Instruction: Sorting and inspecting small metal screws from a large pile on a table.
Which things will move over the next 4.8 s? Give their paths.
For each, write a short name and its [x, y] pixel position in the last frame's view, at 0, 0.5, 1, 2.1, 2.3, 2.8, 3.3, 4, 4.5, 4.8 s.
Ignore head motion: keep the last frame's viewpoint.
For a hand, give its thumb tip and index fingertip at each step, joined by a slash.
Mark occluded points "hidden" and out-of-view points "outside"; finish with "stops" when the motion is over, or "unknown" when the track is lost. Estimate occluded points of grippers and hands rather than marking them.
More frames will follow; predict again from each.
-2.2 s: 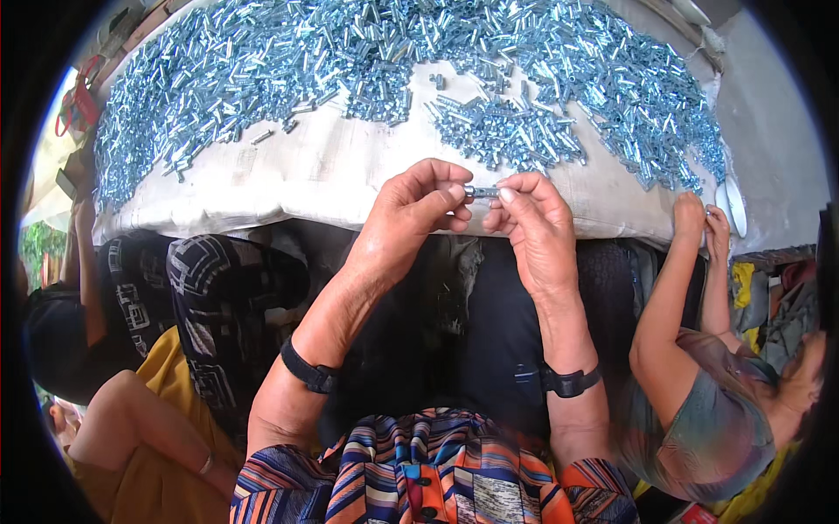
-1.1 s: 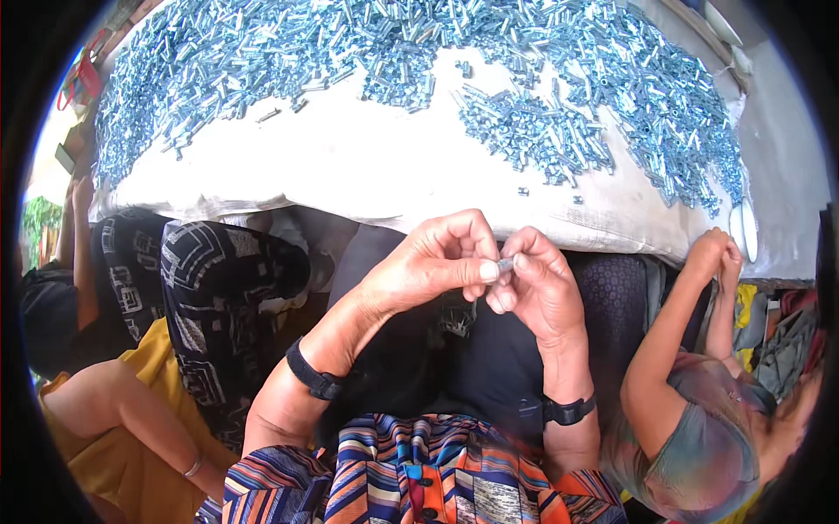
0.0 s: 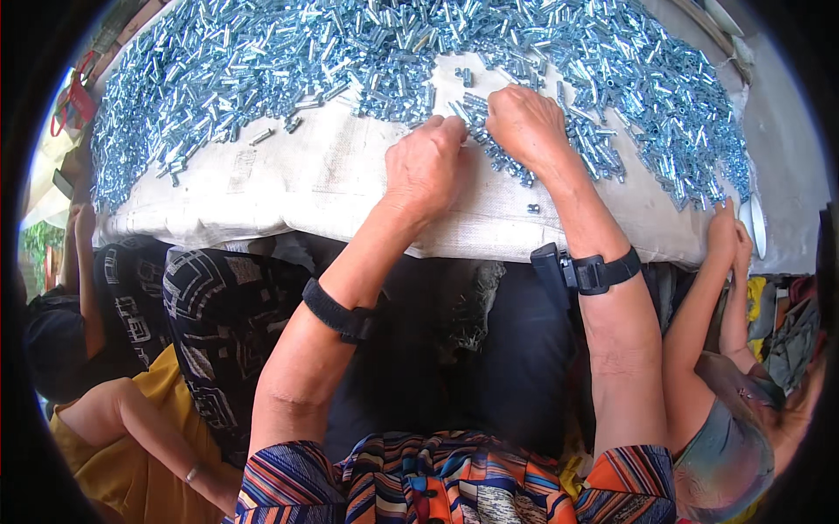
silver metal sleeve: hidden [514, 186] [511, 230] [523, 258] [519, 260] [519, 298] hidden hidden hidden hidden
silver metal sleeve: hidden hidden hidden hidden hidden hidden hidden hidden [506, 220] [539, 229]
left hand: [462, 150]/[454, 140] [467, 175]/[476, 173] [485, 218]/[504, 211] [500, 258]/[505, 248] [501, 264]/[505, 254] [512, 304]/[509, 296] [445, 151]/[448, 139] [449, 136]/[447, 127] [490, 204]/[497, 200] [502, 222]/[503, 210]
right hand: [503, 116]/[505, 119] [522, 189]/[517, 190] [532, 236]/[525, 238] [551, 251]/[544, 253] [545, 252]/[538, 252] [541, 288]/[535, 293] [533, 261]/[529, 262] [488, 106]/[491, 102] [518, 232]/[502, 195] [558, 228]/[540, 202]

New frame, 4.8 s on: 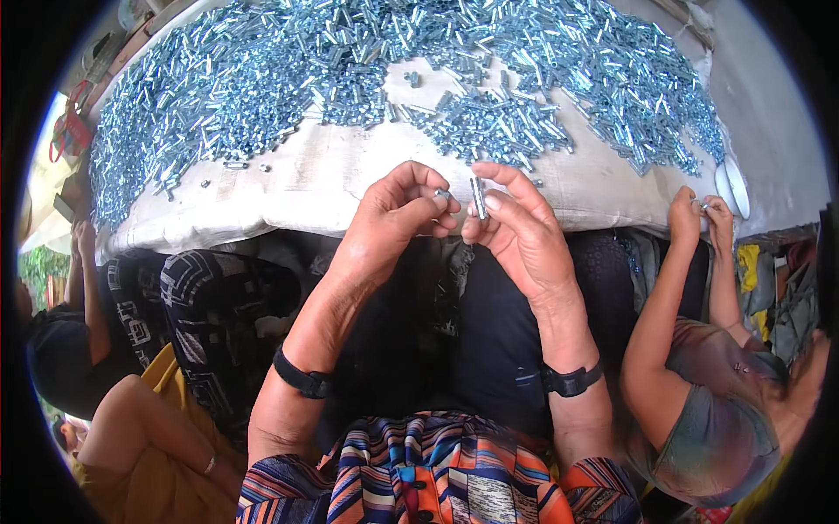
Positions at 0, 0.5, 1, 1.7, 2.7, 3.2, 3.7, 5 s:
silver metal sleeve: [478, 198] [480, 214] [469, 222] [471, 226] [480, 240] [483, 249] [471, 278] hidden
small metal cone nut: [443, 195] [454, 210] hidden hidden hidden hidden hidden hidden
left hand: [443, 196]/[446, 187] [447, 210]/[453, 204] [453, 216]/[459, 213] [449, 225]/[458, 221] [456, 231]/[467, 232] [471, 247]/[469, 244] [447, 241]/[443, 238] [423, 129]/[412, 127]
right hand: [495, 194]/[477, 174] [499, 203]/[490, 211] [485, 223]/[478, 238] [491, 220]/[476, 234] [501, 231]/[486, 255] [497, 249]/[494, 262] [481, 277]/[485, 289] [472, 145]/[468, 131]

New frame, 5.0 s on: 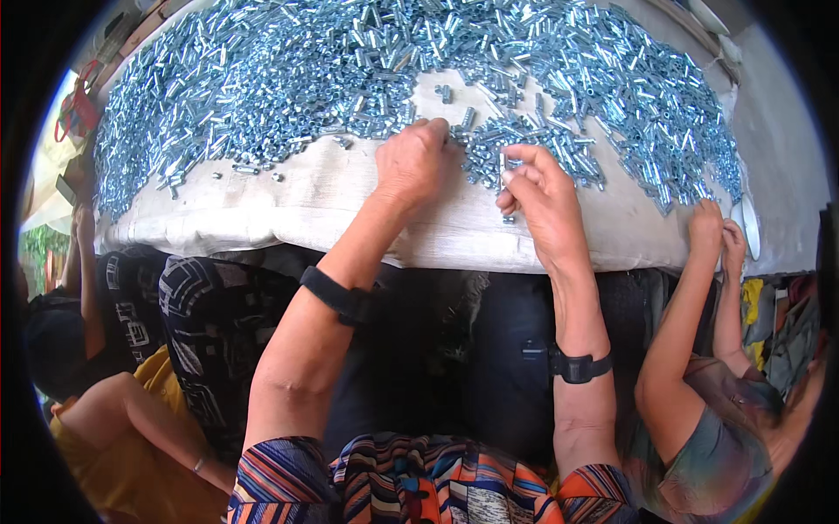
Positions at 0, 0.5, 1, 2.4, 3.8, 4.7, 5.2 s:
silver metal sleeve: [503, 170] [511, 224] [502, 252] hidden hidden hidden hidden
silver metal sleeve: hidden hidden hidden hidden [498, 212] [499, 280] [498, 271]
left hand: [451, 147]/[439, 144] [464, 206]/[472, 208] [482, 242]/[481, 244] [444, 134]/[449, 126] [470, 205]/[473, 206] [482, 279]/[485, 278] [479, 266]/[480, 271]
right hand: [506, 174]/[502, 157] [533, 219]/[526, 225] [526, 251]/[521, 250] [518, 261]/[516, 266] [522, 207]/[519, 207] [526, 273]/[521, 279] [520, 269]/[519, 274]

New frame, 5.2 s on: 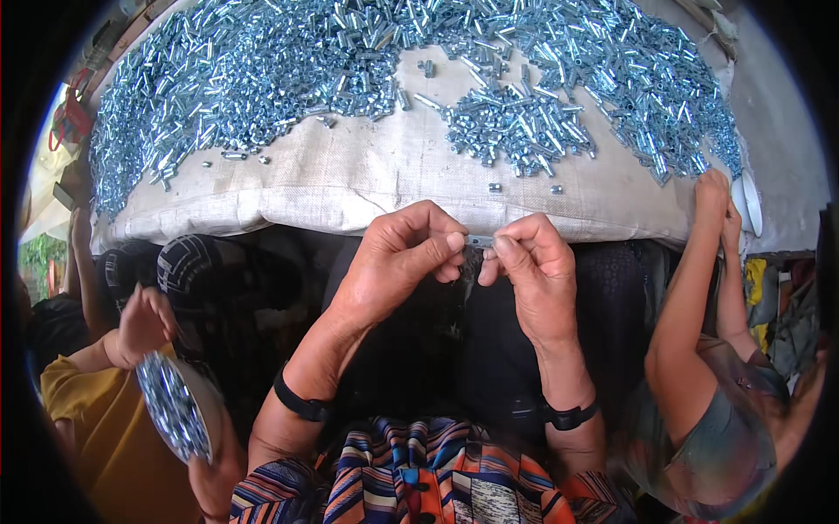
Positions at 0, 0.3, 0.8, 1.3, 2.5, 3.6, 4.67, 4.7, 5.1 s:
silver metal sleeve: [481, 241] [478, 273] hidden hidden hidden hidden hidden hidden hidden
silver metal sleeve: hidden hidden hidden hidden hidden hidden [475, 133] [480, 139] [484, 192]
small metal cone nut: hidden hidden hidden hidden hidden hidden [435, 156] [436, 157] [467, 194]
left hand: [460, 236]/[462, 241] [470, 275]/[469, 274] [422, 177]/[421, 173] [449, 125]/[439, 118] [445, 193]/[453, 189] [438, 149]/[440, 142] [428, 161]/[431, 151] [430, 164]/[432, 153] [458, 194]/[463, 191]
right hand: [503, 239]/[503, 244] [500, 262]/[495, 271] [495, 289]/[486, 291] [484, 108]/[478, 96] [499, 190]/[497, 193] [487, 256]/[485, 255] [484, 131]/[468, 111] [492, 141]/[474, 120] [509, 186]/[513, 185]

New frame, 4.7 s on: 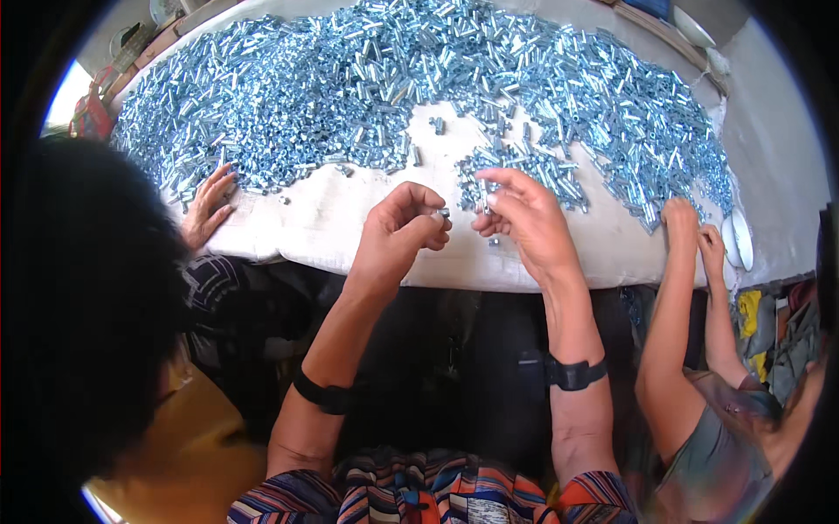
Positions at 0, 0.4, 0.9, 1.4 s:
silver metal sleeve: [484, 196] [486, 246] [482, 267] [473, 312]
small metal cone nut: [444, 212] [471, 249] hidden hidden
left hand: [439, 219]/[441, 209] [463, 248]/[467, 245] [467, 278]/[467, 269] [469, 317]/[474, 304]
right hand: [494, 199]/[480, 179] [508, 242]/[512, 240] [505, 263]/[501, 265] [489, 300]/[485, 306]

